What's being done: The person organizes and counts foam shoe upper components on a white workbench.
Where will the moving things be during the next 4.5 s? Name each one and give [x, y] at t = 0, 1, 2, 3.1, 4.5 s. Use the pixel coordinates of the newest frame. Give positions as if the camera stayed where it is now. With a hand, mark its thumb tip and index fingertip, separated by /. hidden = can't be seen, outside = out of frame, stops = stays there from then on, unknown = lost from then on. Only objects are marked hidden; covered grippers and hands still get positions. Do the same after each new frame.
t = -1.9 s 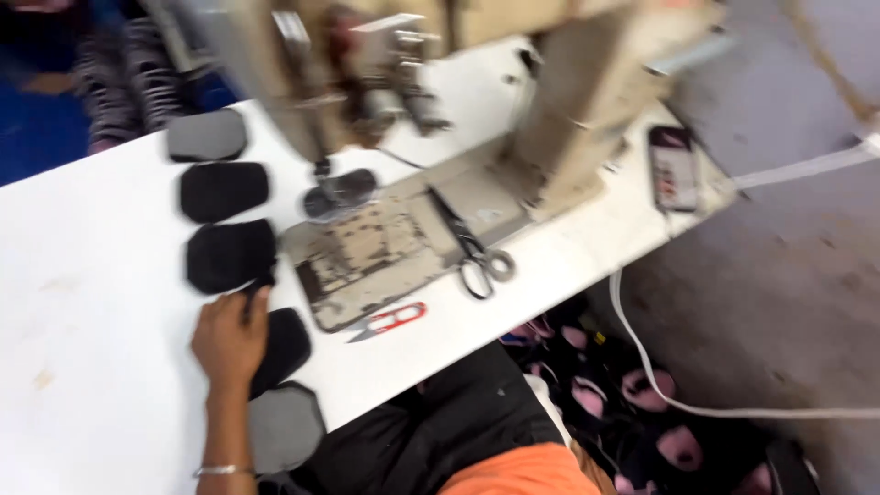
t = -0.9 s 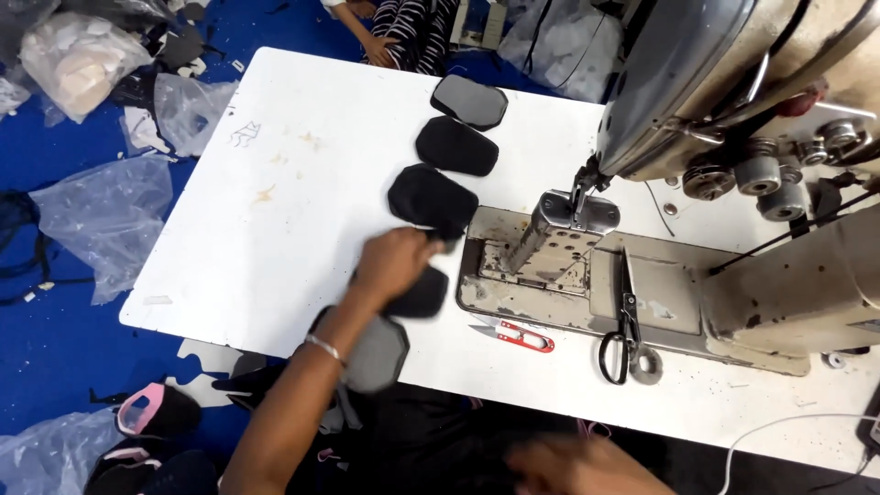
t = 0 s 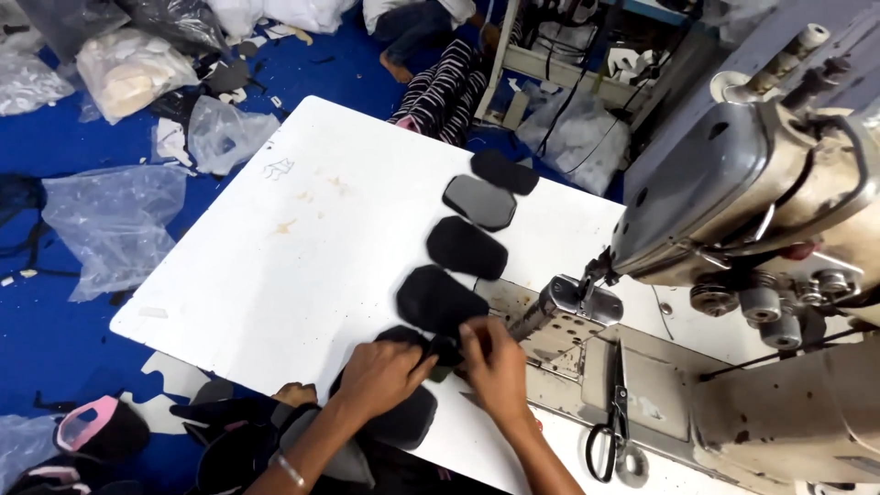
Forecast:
chain of black and grey foam shoe pieces: [440, 300] [444, 285] [428, 289] [408, 268] [393, 275]
left hand: [434, 361]/[411, 369] [462, 273]/[453, 245] [385, 382]/[366, 368] [426, 287]/[413, 276] [405, 335]/[399, 325]
right hand: [460, 328]/[465, 329] [343, 416]/[350, 407] [369, 324]/[379, 321] [341, 388]/[356, 365] [392, 320]/[406, 300]

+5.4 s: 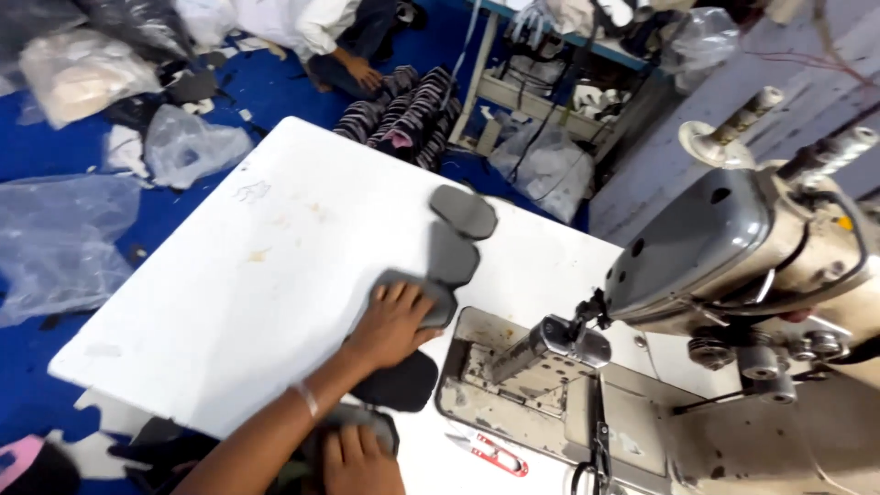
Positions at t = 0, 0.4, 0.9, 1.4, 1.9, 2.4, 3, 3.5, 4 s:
chain of black and grey foam shoe pieces: [417, 305] [428, 339] [440, 314] [424, 322] [411, 324] [441, 300] [401, 345] [424, 351] [427, 314]
left hand: [439, 332]/[432, 302] [410, 419]/[404, 403] [416, 346]/[402, 320] [412, 389]/[401, 374] [346, 488]/[342, 474] [463, 322]/[454, 297] [378, 442]/[373, 429] [363, 486]/[360, 455] [435, 374]/[420, 358]
right hand: [324, 469]/[339, 436] [406, 304]/[447, 274] [332, 395]/[346, 386] [378, 415]/[393, 390] [350, 372]/[372, 364] [333, 461]/[340, 455] [416, 284]/[441, 267] [347, 406]/[365, 386] unknown

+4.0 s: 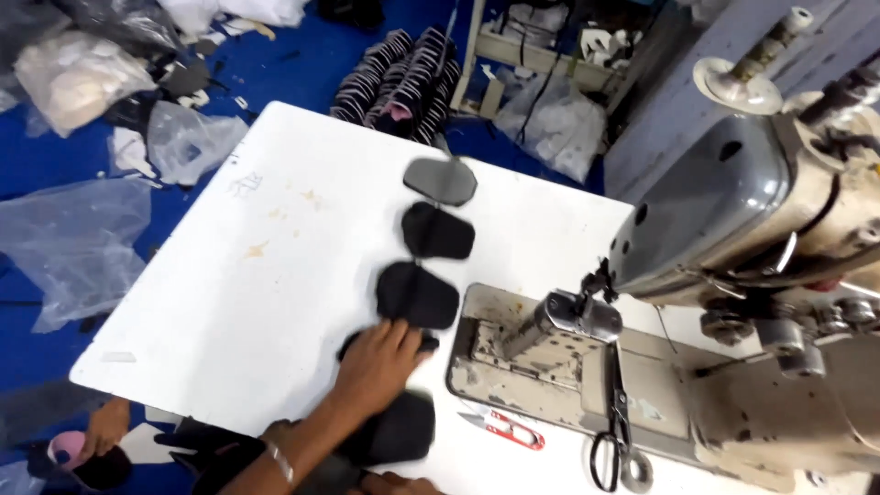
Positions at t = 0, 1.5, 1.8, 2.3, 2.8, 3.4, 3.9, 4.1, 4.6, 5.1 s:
chain of black and grey foam shoe pieces: [415, 300] [402, 289] [378, 341] [377, 342] [393, 325] [411, 341] [415, 302] [381, 334] [396, 330] [414, 330]
left hand: [428, 361]/[412, 345] [406, 358]/[396, 336] [386, 428]/[371, 415] [370, 419]/[362, 391] [401, 404]/[390, 385] [380, 445]/[368, 414] [415, 374]/[398, 360] [394, 414]/[378, 408] [389, 446]/[371, 433] [385, 419]/[369, 389]

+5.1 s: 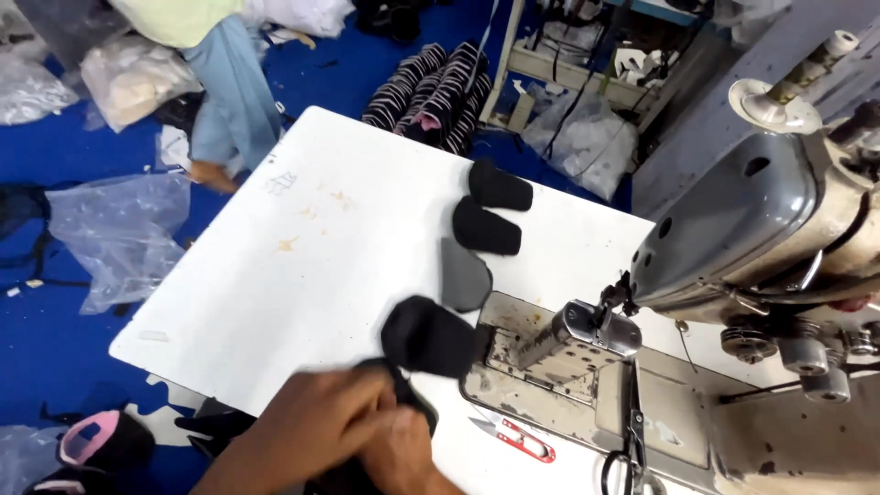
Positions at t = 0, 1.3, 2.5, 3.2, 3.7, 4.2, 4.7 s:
chain of black and grey foam shoe pieces: [430, 337] [446, 307] [447, 287] [415, 299] [402, 351] [429, 313] [449, 295]
left hand: [397, 418]/[384, 388] [449, 346]/[439, 312] [449, 317]/[436, 292] [396, 384]/[405, 364] [386, 463]/[385, 433] outside/[342, 473] [458, 319]/[455, 295]
right hand: [364, 413]/[372, 398] [354, 424]/[357, 404] [355, 395]/[366, 379] outside/[366, 460] [384, 292]/[420, 257] [370, 361]/[388, 363] [365, 456]/[384, 440]

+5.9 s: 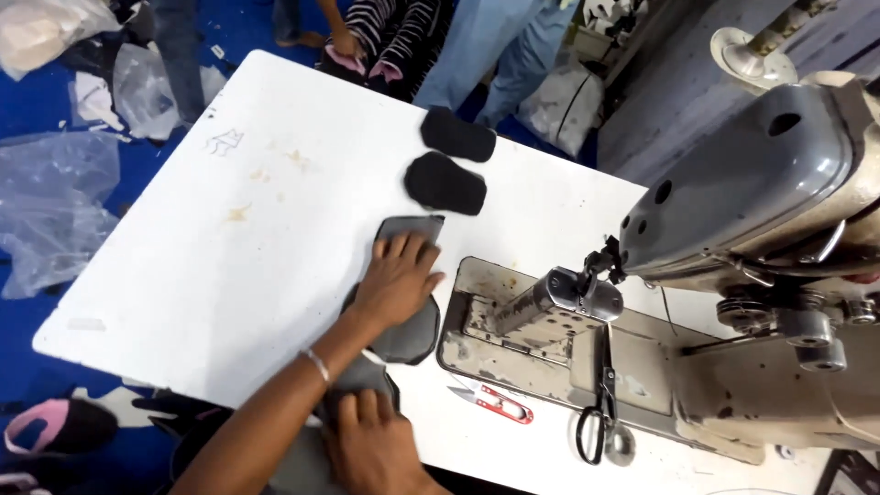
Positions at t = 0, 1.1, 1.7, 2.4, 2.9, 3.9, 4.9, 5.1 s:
chain of black and grey foam shoe pieces: [406, 289] [426, 287] [396, 284] [386, 276] [436, 297] [392, 277] [398, 302] [401, 282]
left hand: [446, 286]/[439, 248] [437, 285]/[428, 246] [370, 397]/[380, 376] [348, 451]/[351, 434] [450, 286]/[440, 246] [336, 489]/[347, 451] [378, 420]/[382, 404] [379, 460]/[377, 418]
right hand: [334, 426]/[356, 403] [362, 378]/[365, 363] [404, 332]/[410, 319] [348, 284]/[392, 239] [370, 383]/[377, 369] [330, 336]/[362, 310] [377, 288]/[414, 243] [370, 307]/[397, 285]

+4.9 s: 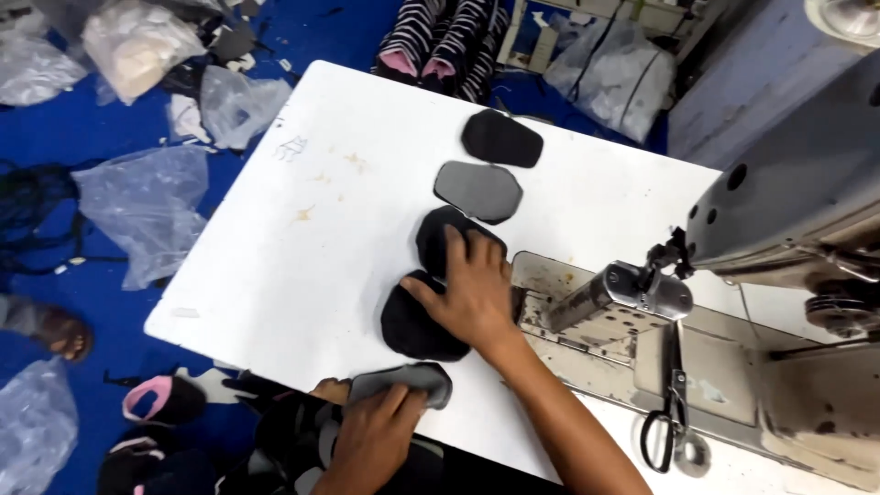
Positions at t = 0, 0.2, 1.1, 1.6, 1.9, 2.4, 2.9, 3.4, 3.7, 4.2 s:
chain of black and grey foam shoe pieces: [433, 296] [436, 275] [442, 269] [433, 285] [459, 255] [430, 293] [422, 287] [460, 271] [452, 267] [431, 289]
left hand: [415, 412]/[418, 396] [416, 452]/[414, 410] [429, 364]/[434, 337] [416, 402]/[393, 390] [492, 271]/[479, 242] [436, 393]/[431, 377] [392, 462]/[376, 442] [486, 283]/[472, 261] [481, 299]/[471, 286] [426, 416]/[408, 399]
right hand: [412, 281]/[449, 235] [406, 300]/[432, 278] [413, 346]/[427, 326] [379, 336]/[398, 327] [369, 391]/[385, 375] [430, 287]/[465, 249] [360, 348]/[383, 344] [382, 370]/[395, 356] [408, 426]/[406, 414] [393, 281]/[438, 238]

